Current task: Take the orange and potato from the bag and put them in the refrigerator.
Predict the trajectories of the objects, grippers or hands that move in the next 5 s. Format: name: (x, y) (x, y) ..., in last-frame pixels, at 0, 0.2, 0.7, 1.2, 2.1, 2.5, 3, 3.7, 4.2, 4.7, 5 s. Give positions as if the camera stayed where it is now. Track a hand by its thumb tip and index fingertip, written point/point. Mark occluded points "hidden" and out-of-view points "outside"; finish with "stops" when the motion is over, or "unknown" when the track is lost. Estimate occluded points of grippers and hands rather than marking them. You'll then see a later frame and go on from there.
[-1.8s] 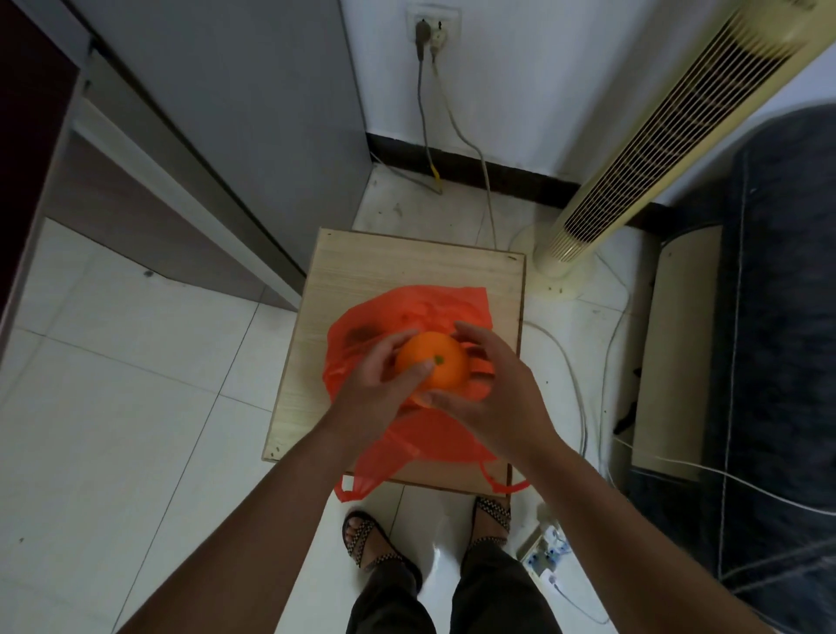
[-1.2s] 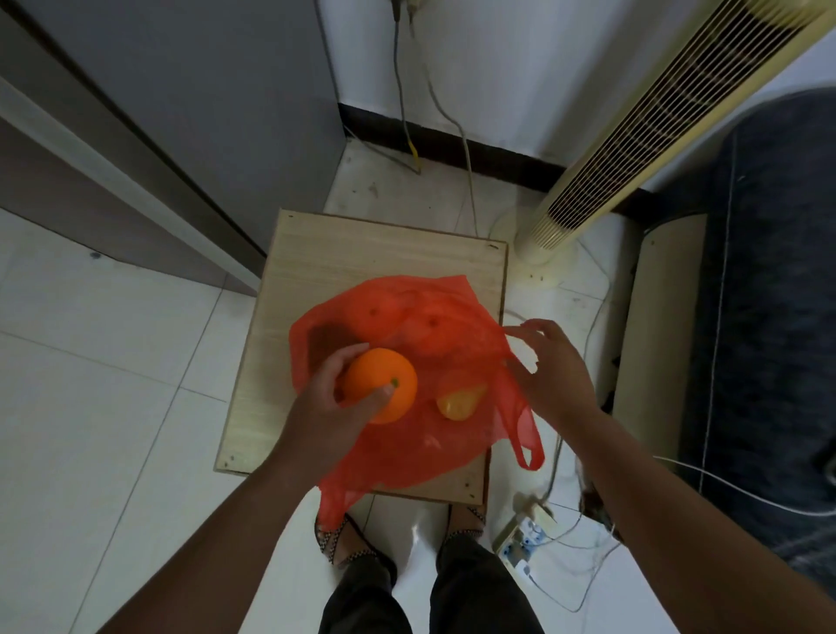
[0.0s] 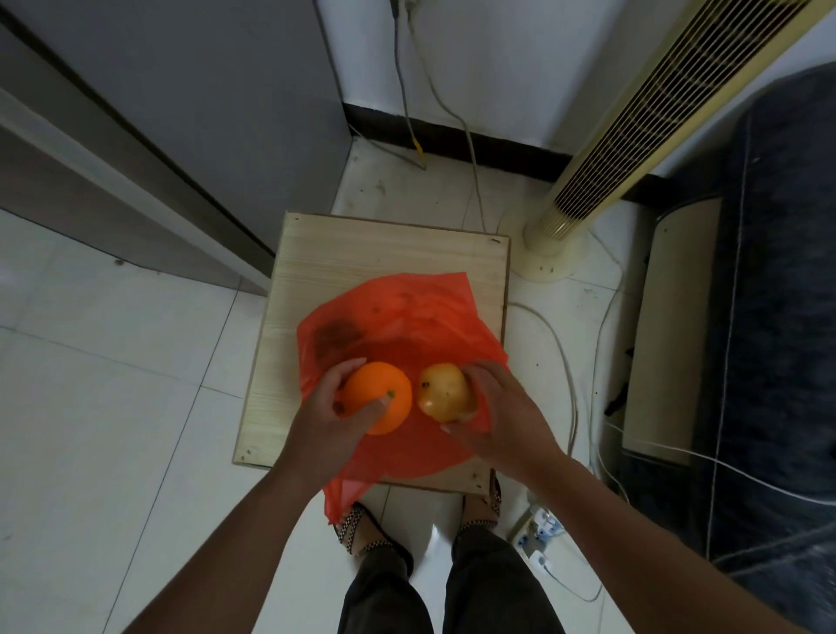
small orange: (378, 397) (361, 409) outside hidden hidden hidden hidden hidden hidden hidden hidden
yellow potato: (444, 392) (448, 415) hidden hidden hidden hidden hidden hidden hidden hidden hidden
left hand: (391, 397)/(370, 354) (379, 404)/(354, 355) outside/(27, 581) unknown
right hand: (438, 427)/(457, 366) (439, 449)/(465, 378) outside/(438, 574) unknown

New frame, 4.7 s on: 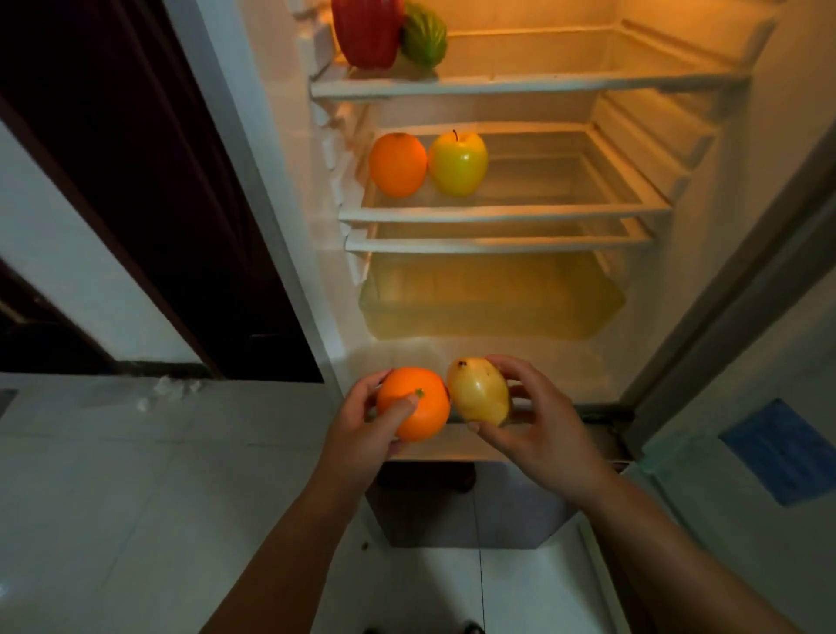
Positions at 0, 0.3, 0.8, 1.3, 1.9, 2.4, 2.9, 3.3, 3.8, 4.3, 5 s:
small orange: (413, 403) (427, 319) (425, 234) (459, 196) (551, 169) (544, 179) (539, 168) stops
yellow potato: (478, 392) (492, 321) (493, 245) (528, 211) (609, 247) (612, 254) (610, 263) (605, 244) (600, 69) outside (480, 26)
left hand: (411, 394)/(394, 367) (425, 307)/(415, 283) (437, 250)/(419, 202) (474, 203)/(449, 171) (574, 190)/(545, 151) (568, 186)/(531, 163) (559, 183)/(542, 139) (556, 190)/(536, 131) (515, 90)/(515, 43) outside (397, 30)/outside
right hand: (471, 426)/(486, 360) (478, 342)/(500, 283) (471, 262)/(502, 201) (510, 226)/(543, 162) (586, 256)/(635, 206) (590, 264)/(637, 215) (590, 275)/(632, 222) (589, 256)/(635, 203) (582, 83)/outside outside (474, 39)/outside

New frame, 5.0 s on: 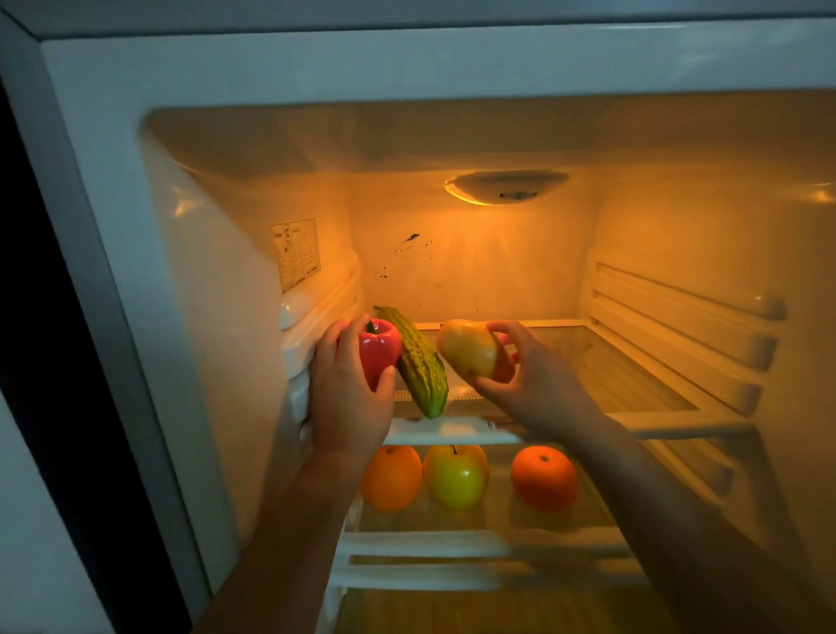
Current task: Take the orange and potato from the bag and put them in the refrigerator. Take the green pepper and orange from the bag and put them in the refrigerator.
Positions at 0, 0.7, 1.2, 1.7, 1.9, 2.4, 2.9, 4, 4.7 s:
left hand: (393, 368)/(364, 315) (394, 370)/(383, 325) (404, 372)/(371, 326) (391, 475)/(397, 432) (415, 574)/(424, 530) outside unknown
right hand: (468, 380)/(481, 323) (463, 381)/(475, 320) (462, 382)/(478, 323) (481, 504)/(499, 428) outside/(517, 570) outside unknown

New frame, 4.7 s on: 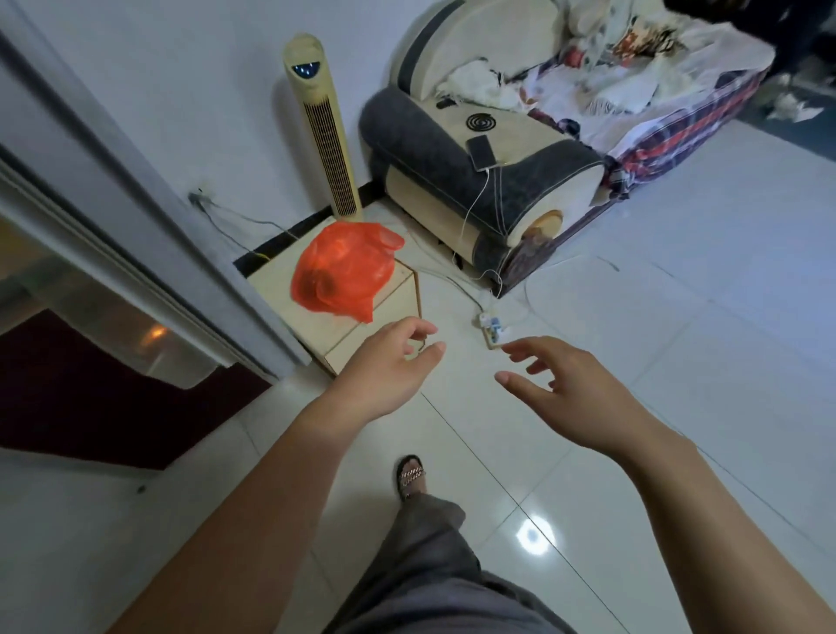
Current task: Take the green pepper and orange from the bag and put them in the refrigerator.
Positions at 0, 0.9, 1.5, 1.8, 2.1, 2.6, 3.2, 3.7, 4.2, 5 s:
red plastic bag: (344, 268) (344, 268) (344, 268) (344, 268) (344, 268) (334, 266) stops
left hand: (443, 339)/(441, 326) (389, 179)/(384, 179) (317, 214)/(309, 216) (325, 244)/(315, 241) (329, 253)/(308, 258) (310, 259)/(295, 265) (312, 260)/(299, 268) (304, 260)/(294, 262) (312, 239)/(306, 241) (315, 227)/(312, 229)
right hand: (496, 371)/(496, 346) (421, 161)/(416, 159) (339, 197)/(330, 200) (328, 230)/(315, 234) (321, 242)/(313, 247) (314, 236)/(305, 241) (297, 247)/(289, 253) (317, 234)/(310, 238) (330, 231)/(330, 242) (344, 226)/(354, 243)

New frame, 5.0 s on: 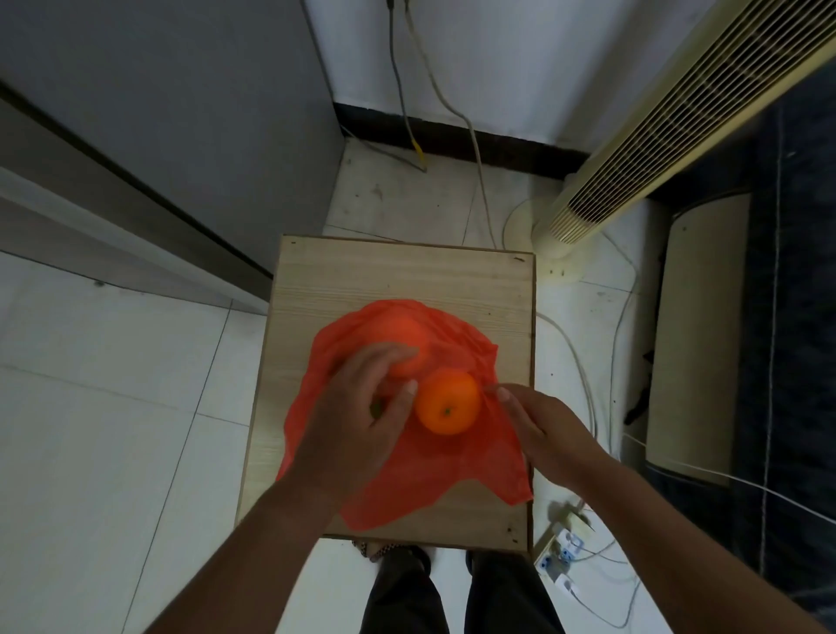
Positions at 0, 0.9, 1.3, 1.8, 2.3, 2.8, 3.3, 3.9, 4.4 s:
green bell pepper: (379, 407) (379, 407) (379, 407) (344, 408) (357, 395) (333, 434) outside outside hidden
large orange: (448, 401) (448, 412) (414, 404) (392, 325) (414, 316) (419, 357) outside outside hidden
red plastic bag: (402, 412) (375, 420) stops
left hand: (416, 382)/(422, 347) (466, 463)/(456, 373) (395, 466)/(383, 371) (353, 437)/(337, 373) (358, 422)/(347, 362) (345, 473)/(309, 409) outside/(445, 623) unknown
right hand: (500, 389)/(485, 418) (470, 451)/(468, 352) (419, 447)/(426, 351) (372, 363)/(415, 281) (390, 350)/(438, 279) (397, 402)/(440, 314) outside/(743, 524) outside unknown

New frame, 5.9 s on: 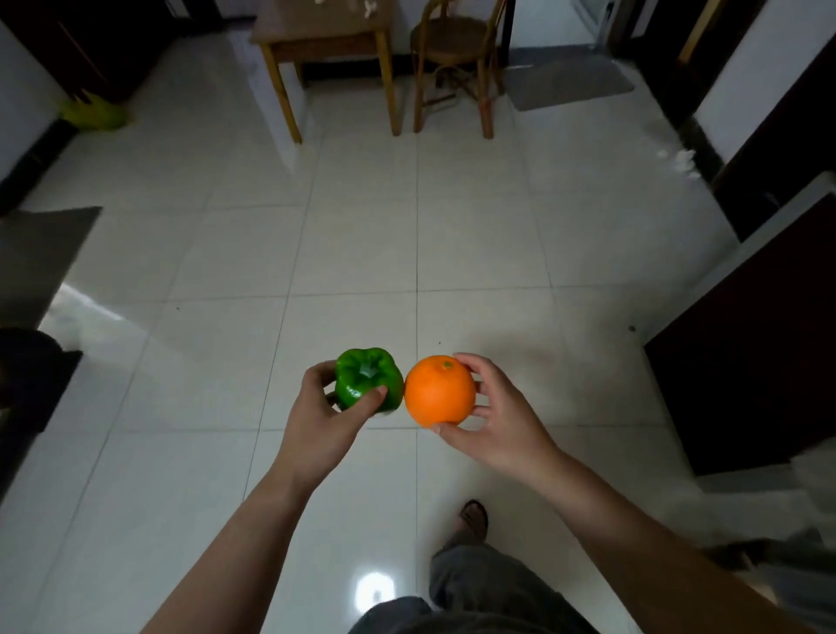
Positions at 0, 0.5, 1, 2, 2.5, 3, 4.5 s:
green bell pepper: (368, 380) (488, 195) (717, 77) outside outside outside outside
large orange: (440, 391) (538, 224) (754, 124) outside outside outside outside
left hand: (381, 388)/(348, 359) (493, 204)/(478, 186) (724, 79)/(727, 63) outside outside outside outside
right hand: (432, 427)/(452, 357) (523, 244)/(554, 202) (722, 143)/(800, 106) outside outside outside outside

